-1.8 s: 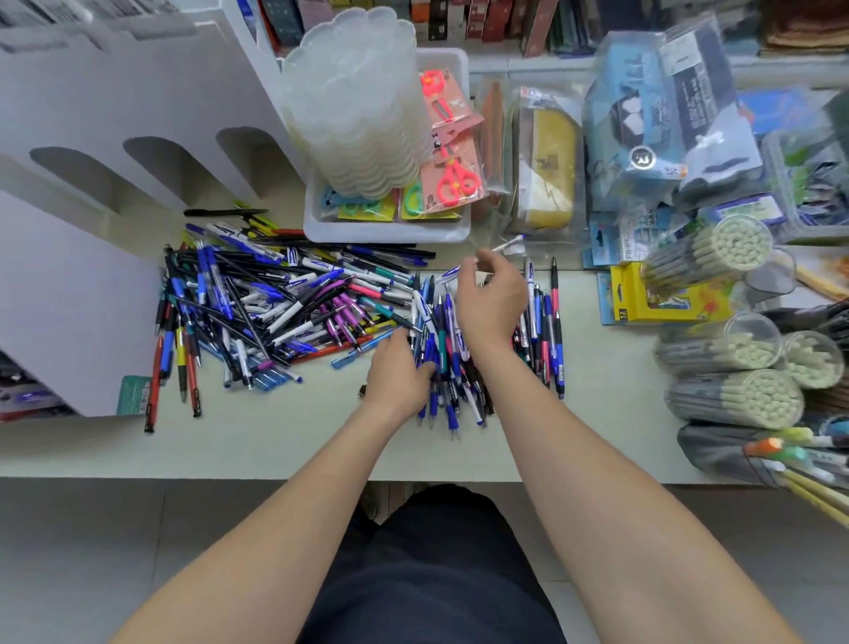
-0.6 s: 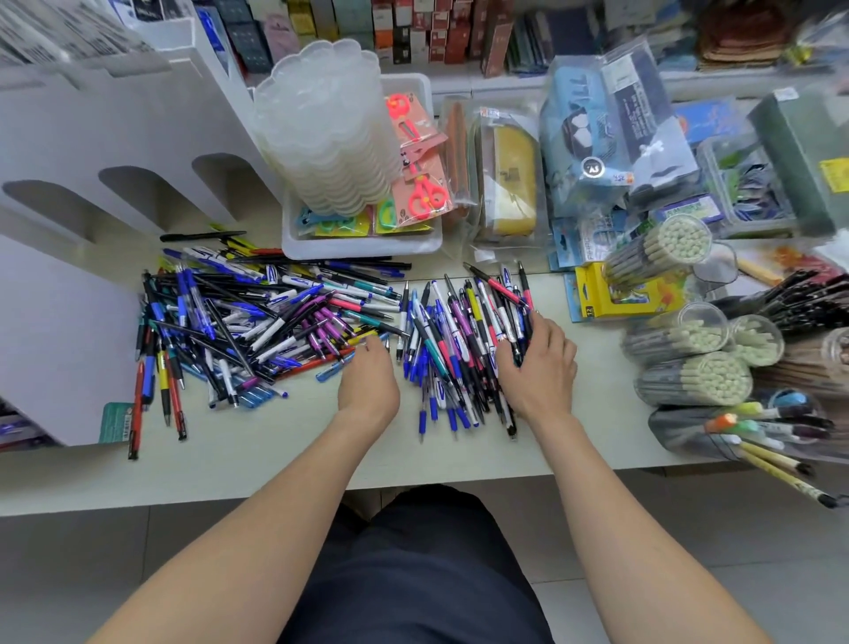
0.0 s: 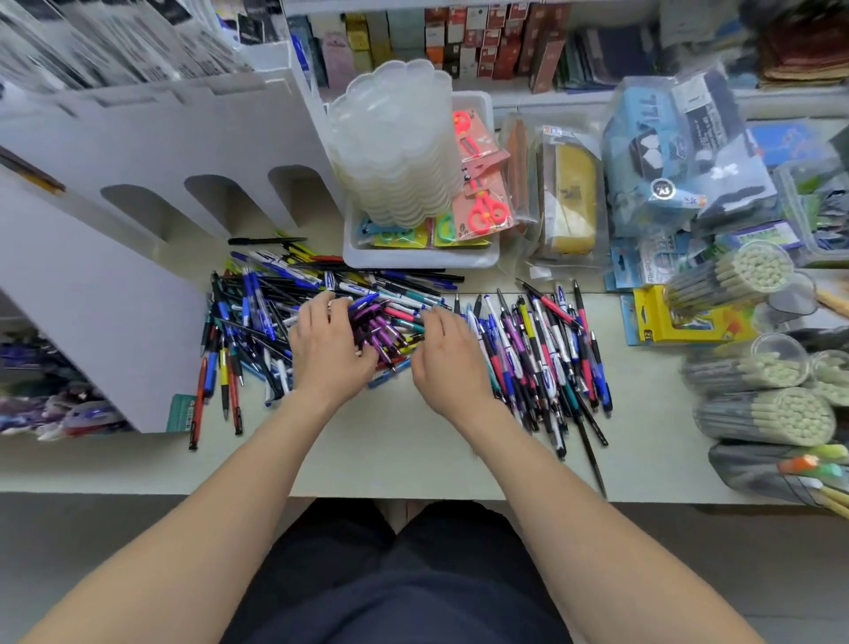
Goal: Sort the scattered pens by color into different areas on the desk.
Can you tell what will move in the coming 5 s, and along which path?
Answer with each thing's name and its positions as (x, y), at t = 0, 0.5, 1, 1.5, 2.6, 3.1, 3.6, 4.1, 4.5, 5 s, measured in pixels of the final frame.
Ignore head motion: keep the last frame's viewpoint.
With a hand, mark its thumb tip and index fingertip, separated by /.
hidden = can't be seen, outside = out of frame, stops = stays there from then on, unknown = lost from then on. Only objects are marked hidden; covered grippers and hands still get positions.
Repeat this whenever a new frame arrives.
jumbled heap of assorted pens: (318, 325) (314, 321) (312, 330) (307, 322) (309, 323) (305, 324) (296, 327) stops
light blue pen: hidden hidden hidden hidden hidden hidden (443, 412) (435, 391) (460, 359) (453, 356)
left hand: (367, 348)/(345, 309) (348, 286)/(344, 249) (338, 311)/(352, 288) (330, 375)/(311, 311) (329, 385)/(342, 324) (360, 390)/(360, 349) (418, 389)/(408, 415) (424, 392)/(416, 413) (417, 389)/(424, 382) (443, 365)/(434, 361)
right hand: (423, 346)/(428, 317) (386, 303)/(406, 287) (379, 311)/(393, 294) (353, 368)/(392, 326) (406, 395)/(436, 348) (419, 365)/(465, 339) (437, 454)/(463, 467) (454, 438)/(458, 448) (489, 376)/(498, 390) (488, 355)/(509, 377)

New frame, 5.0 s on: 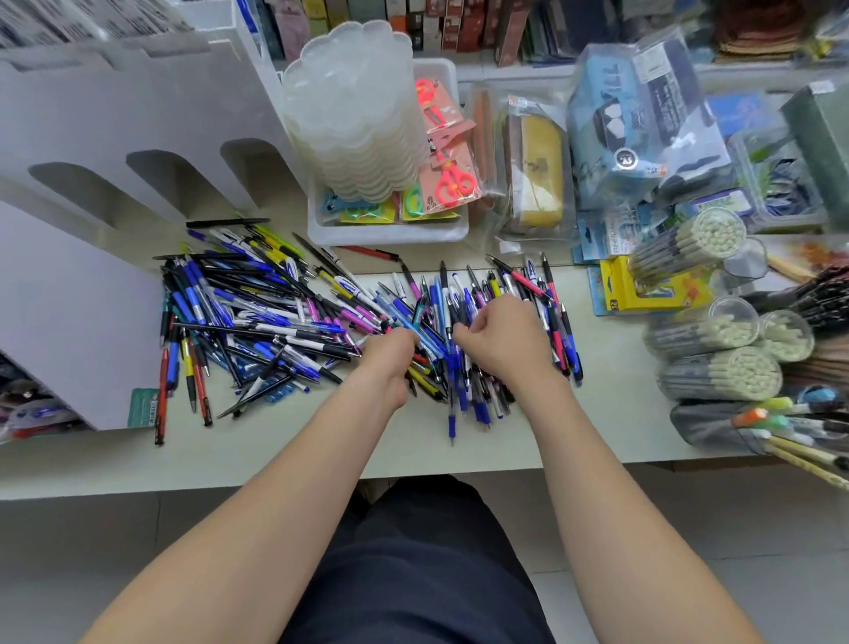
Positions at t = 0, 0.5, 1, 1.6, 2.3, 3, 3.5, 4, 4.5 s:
aligned bunch of assorted pens: (501, 332) (500, 329) (486, 327) (486, 327) (486, 327) (486, 327) (481, 335) (490, 334) (483, 327)
red pen with dark grip: (367, 252) (367, 252) (358, 253) (345, 261) (338, 264) (573, 239) (487, 310) (477, 312) (477, 312)
light blue pen: (427, 335) (406, 314) hidden hidden (397, 364) (446, 346) (449, 297) (443, 315) hidden
left hand: (417, 343)/(408, 341) (406, 359)/(425, 337) (331, 329)/(352, 320) (341, 371)/(330, 389) (381, 390)/(397, 350) (428, 374)/(406, 340) (426, 322)/(422, 333) (435, 317)/(412, 304) (392, 326)/(379, 314)
right hand: (462, 331)/(482, 352) (438, 314)/(453, 304) (383, 291)/(371, 271) (380, 289)/(383, 274) (374, 285)/(383, 284) (544, 266)/(544, 266) (507, 336)/(513, 325) (465, 328)/(465, 317) (432, 295)/(420, 276)

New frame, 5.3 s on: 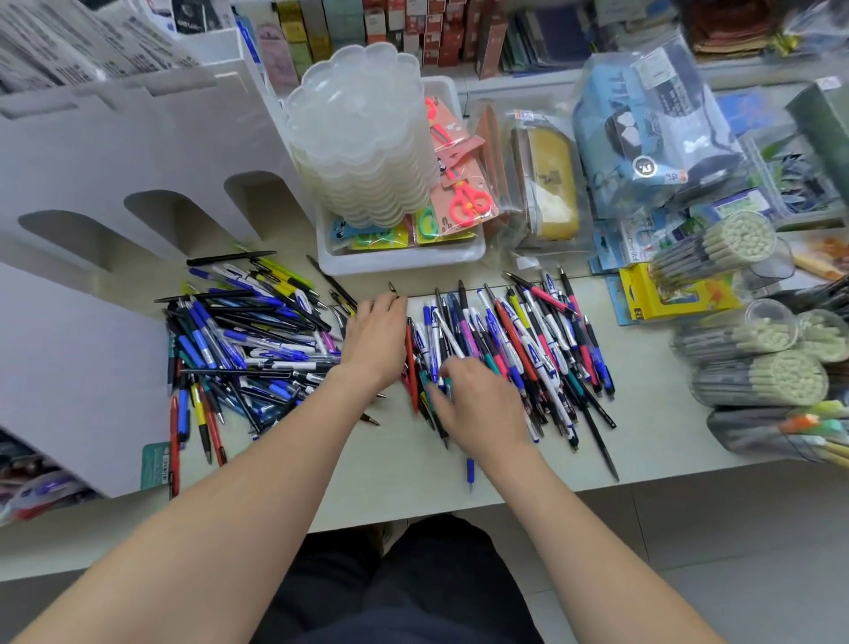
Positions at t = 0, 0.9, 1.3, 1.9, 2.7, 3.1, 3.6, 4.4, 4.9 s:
jumbled heap of assorted pens: (259, 345) (259, 345) (259, 345) (259, 345) (259, 345) (259, 345) (266, 349) (262, 355) (284, 364)
left hand: (384, 339)/(400, 299) (329, 319)/(358, 291) (368, 342)/(391, 283) (413, 395)/(400, 355) (414, 388)/(411, 344) (376, 364)/(380, 349) (257, 389)/(189, 383) (221, 350)/(212, 337) (249, 357)/(236, 349)
right hand: (432, 385)/(449, 382) (422, 393)/(435, 393) (442, 348)/(462, 335) (482, 425)/(498, 437) (519, 353)/(534, 370) (438, 360)/(439, 362) (310, 328)/(348, 286) (252, 366)/(303, 316) (285, 373)/(345, 327)

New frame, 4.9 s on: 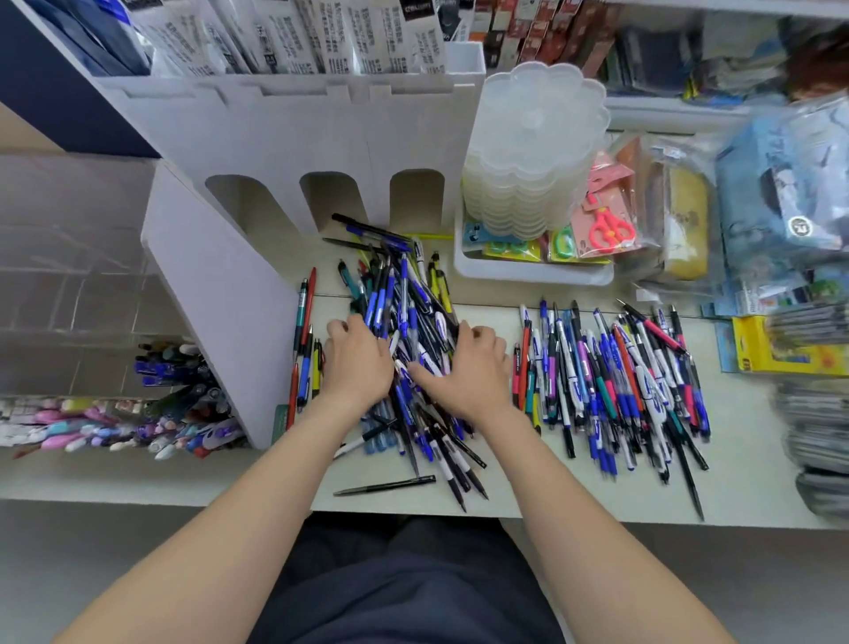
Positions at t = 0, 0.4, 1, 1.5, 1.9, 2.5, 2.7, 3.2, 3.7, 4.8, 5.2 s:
jumbled heap of assorted pens: (405, 352) (407, 348) (405, 349) (407, 346) (412, 341) (401, 343) (399, 339) (415, 343) stops
slim black pen: (483, 298) (483, 298) (483, 298) (483, 298) (483, 298) (483, 298) (483, 298) (483, 298) (483, 298) (464, 292) (498, 479)
left hand: (377, 340)/(363, 330) (412, 505)/(378, 408) (347, 450)/(377, 430) (396, 405)/(422, 413) (474, 379)/(497, 379) (365, 399)/(355, 399) (366, 402)/(357, 397) (389, 384)/(356, 361) (397, 378)/(353, 351) (400, 382)/(346, 355) (397, 388)/(371, 350)
right hand: (412, 362)/(463, 327) (426, 474)/(460, 425) (484, 465)/(475, 429) (494, 394)/(502, 362) (535, 389)/(533, 373) (449, 431)/(440, 411) (455, 427)/(446, 408) (509, 394)/(516, 413) (498, 395)/(504, 400) (497, 314)/(492, 307) (505, 364)/(517, 344)

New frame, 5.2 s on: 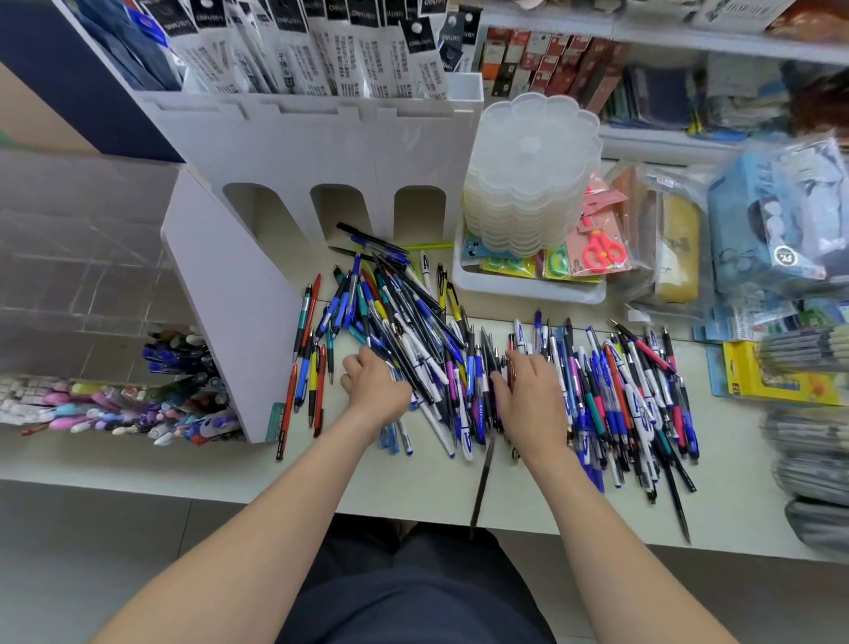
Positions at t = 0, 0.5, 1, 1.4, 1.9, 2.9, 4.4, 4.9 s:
jumbled heap of assorted pens: (409, 345) (409, 345) (409, 345) (408, 337) (397, 345) (397, 343) (425, 351) (422, 335)
left hand: (391, 393)/(368, 355) (398, 388)/(369, 358) (392, 387)/(358, 352) (388, 392)/(371, 357) (362, 368)/(310, 328) (348, 372)/(324, 333) (505, 395)/(509, 408) (462, 369)/(459, 356)
right hand: (497, 376)/(510, 357) (490, 469)/(500, 481) (505, 365)/(516, 367) (443, 384)/(466, 365) (411, 281)/(408, 260) (415, 317)/(428, 295) (589, 399)/(589, 385) (529, 392)/(544, 382)

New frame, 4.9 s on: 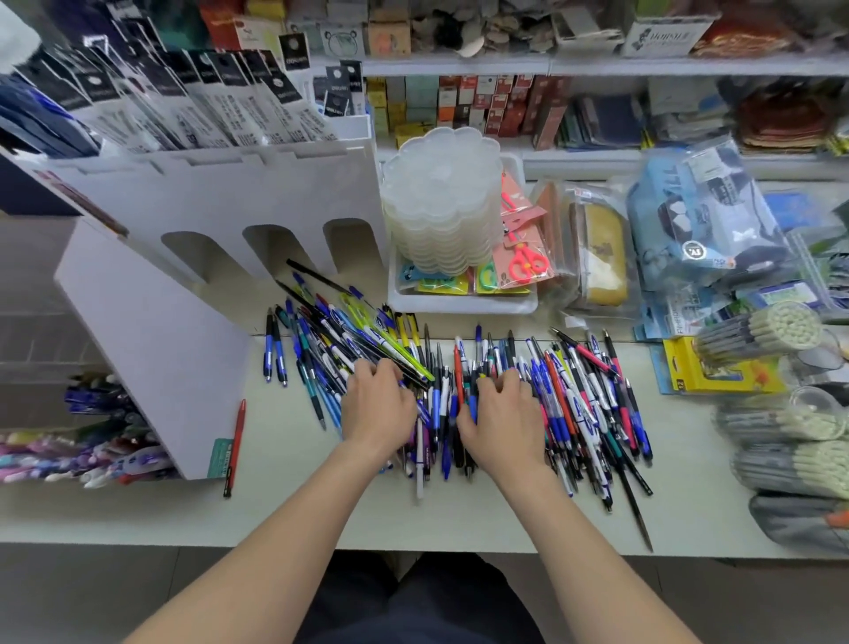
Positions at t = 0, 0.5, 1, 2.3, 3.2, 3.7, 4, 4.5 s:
jumbled heap of assorted pens: (358, 359) (351, 370) (346, 373) (345, 366) (345, 366) (345, 366) (345, 366) (359, 378)
long red pen: (235, 447) (235, 447) hidden hidden (353, 388) (435, 382) hidden hidden
left hand: (399, 388)/(397, 377) (336, 334)/(324, 306) (325, 327)/(348, 306) (273, 434)/(271, 400) (357, 396)/(330, 361) (355, 391)/(317, 374) (338, 380)/(306, 356) (342, 320)/(367, 285)
right hand: (467, 405)/(483, 394) (386, 341)/(385, 325) (369, 349)/(367, 313) (363, 417)/(353, 412) (353, 406)/(349, 398) (441, 399)/(444, 384) (407, 356)/(416, 337) (397, 337)/(416, 334)

